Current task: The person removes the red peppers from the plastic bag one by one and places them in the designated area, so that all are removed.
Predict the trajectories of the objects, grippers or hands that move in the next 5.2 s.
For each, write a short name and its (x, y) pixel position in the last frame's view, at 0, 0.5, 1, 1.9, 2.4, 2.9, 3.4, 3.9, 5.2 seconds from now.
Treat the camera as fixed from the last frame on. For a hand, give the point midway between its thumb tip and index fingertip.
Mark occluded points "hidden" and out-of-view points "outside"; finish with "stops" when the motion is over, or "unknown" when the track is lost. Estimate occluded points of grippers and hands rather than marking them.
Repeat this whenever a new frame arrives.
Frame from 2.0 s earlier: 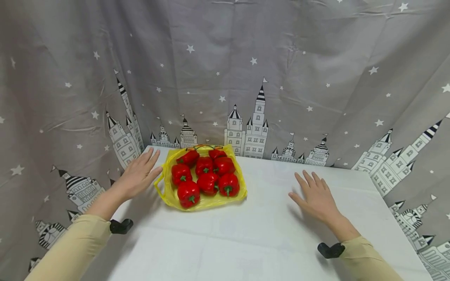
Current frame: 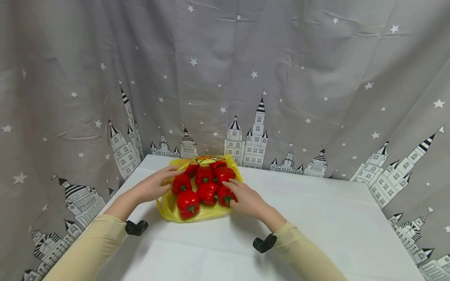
red bell pepper: (226, 195) (226, 195) (227, 194) (228, 194) (228, 195) (228, 195) (230, 194) (241, 191) (278, 176)
right hand: (219, 191) (219, 191) (219, 192) (220, 191) (220, 191) (220, 191) (222, 190) (233, 185) (271, 172)

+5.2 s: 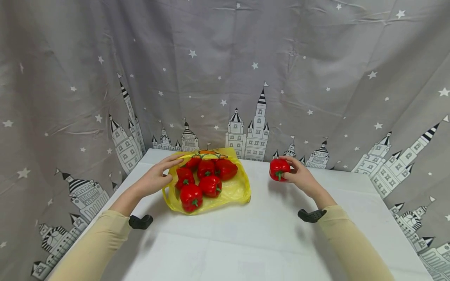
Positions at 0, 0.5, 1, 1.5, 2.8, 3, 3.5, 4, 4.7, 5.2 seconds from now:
right hand: (272, 165) (275, 167) (273, 170) (272, 170) (271, 170) (271, 170) (276, 170) (281, 163) (257, 161) (244, 167)

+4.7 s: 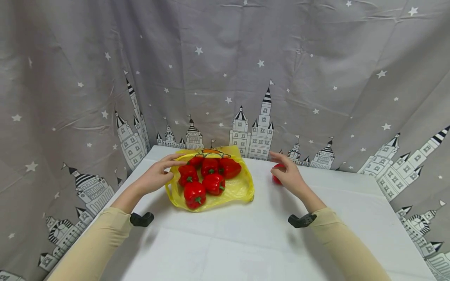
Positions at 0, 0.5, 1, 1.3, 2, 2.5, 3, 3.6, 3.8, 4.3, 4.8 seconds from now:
right hand: (262, 160) (248, 166) (227, 176) (219, 178) (209, 180) (205, 182) (210, 183) (217, 183) (215, 182) stops

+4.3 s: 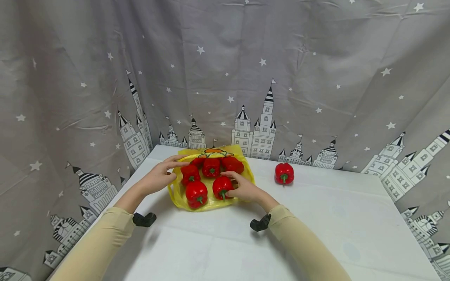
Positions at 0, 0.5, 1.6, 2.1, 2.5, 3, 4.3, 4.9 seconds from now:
red bell pepper: (223, 187) (223, 188) (232, 184) (247, 179) (270, 175) (302, 175) (313, 178) (309, 176)
left hand: (174, 170) (174, 170) (174, 169) (175, 168) (175, 167) (176, 163) (179, 158) (179, 157)
right hand: (215, 184) (214, 184) (224, 180) (239, 176) (263, 172) (294, 170) (306, 173) (302, 171)

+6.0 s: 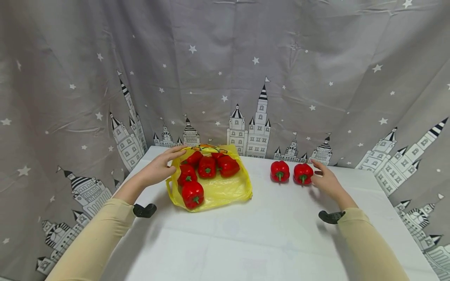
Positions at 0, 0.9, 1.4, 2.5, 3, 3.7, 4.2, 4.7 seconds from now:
red bell pepper: (193, 194) (193, 194) (193, 194) (193, 196) (199, 193) (201, 194) (213, 188) (231, 185)
right hand: (303, 167) (221, 175) (200, 185) (185, 193) (190, 191) (191, 191) (204, 186) (222, 184)

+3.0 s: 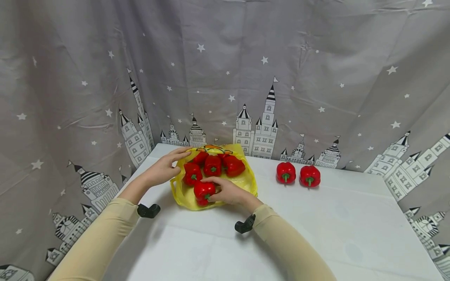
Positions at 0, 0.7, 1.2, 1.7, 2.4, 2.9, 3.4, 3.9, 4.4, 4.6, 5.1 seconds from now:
red bell pepper: (205, 192) (207, 193) (218, 188) (236, 185) (269, 179) (305, 173) (330, 174) (336, 180) stops
right hand: (196, 190) (197, 189) (210, 185) (227, 184) (260, 178) (296, 171) (320, 172) (327, 178) (328, 179) stops

